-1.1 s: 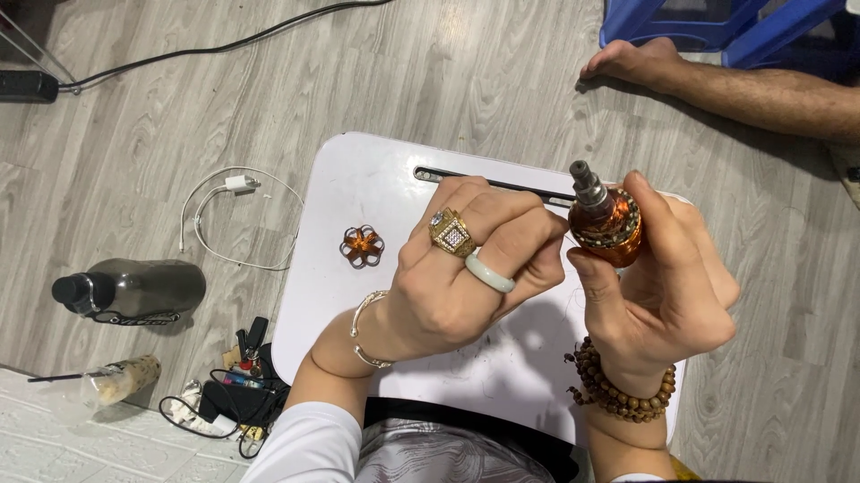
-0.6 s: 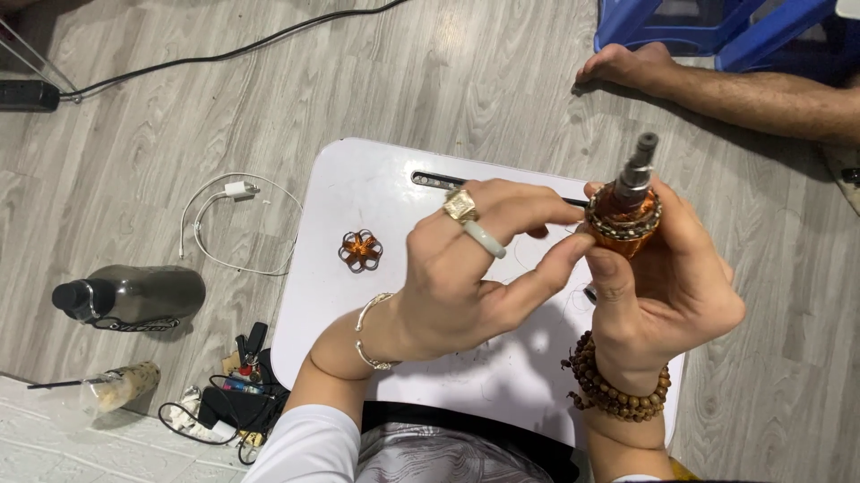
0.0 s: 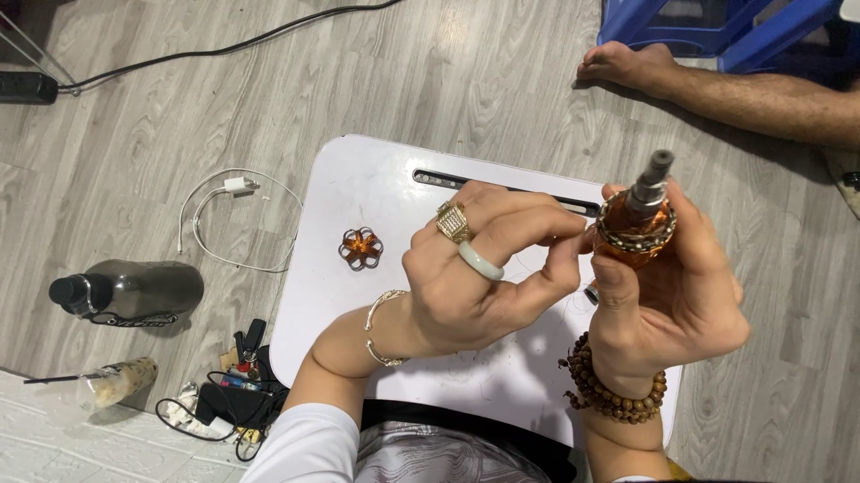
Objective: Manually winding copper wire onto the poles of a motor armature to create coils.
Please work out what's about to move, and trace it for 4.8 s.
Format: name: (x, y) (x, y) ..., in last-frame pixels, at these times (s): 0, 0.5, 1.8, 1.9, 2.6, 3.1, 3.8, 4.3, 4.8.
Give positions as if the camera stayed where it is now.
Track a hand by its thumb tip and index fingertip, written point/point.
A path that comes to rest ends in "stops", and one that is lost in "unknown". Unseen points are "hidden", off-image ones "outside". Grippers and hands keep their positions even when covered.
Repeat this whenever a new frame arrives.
copper-wound motor armature: (634, 225) (616, 226) (623, 216) (625, 216) (626, 211) (632, 221) (611, 227) (619, 230) (623, 229)
left hand: (571, 233)/(569, 220) (570, 229)/(561, 219) (584, 242)/(583, 228) (582, 242)/(582, 229) (587, 245)/(587, 235) (575, 264)/(600, 239) (581, 237)/(584, 241) stops
right hand: (599, 250)/(671, 192) (588, 245)/(650, 186) (601, 253)/(646, 181) (600, 253)/(646, 180) (604, 242)/(651, 185) (620, 258)/(637, 192) (591, 263)/(637, 194) (597, 261)/(648, 195) (597, 260)/(651, 195)

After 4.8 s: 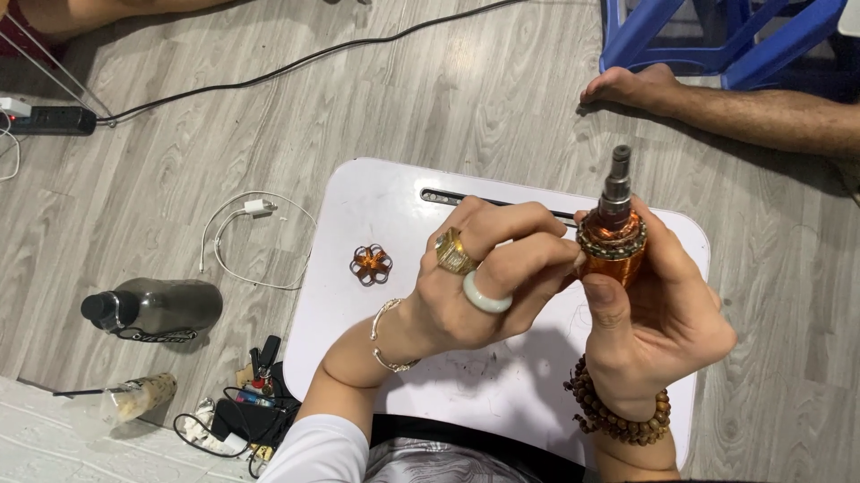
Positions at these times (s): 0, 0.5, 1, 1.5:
left hand: (576, 252)/(565, 252) (573, 271)/(564, 250) stops

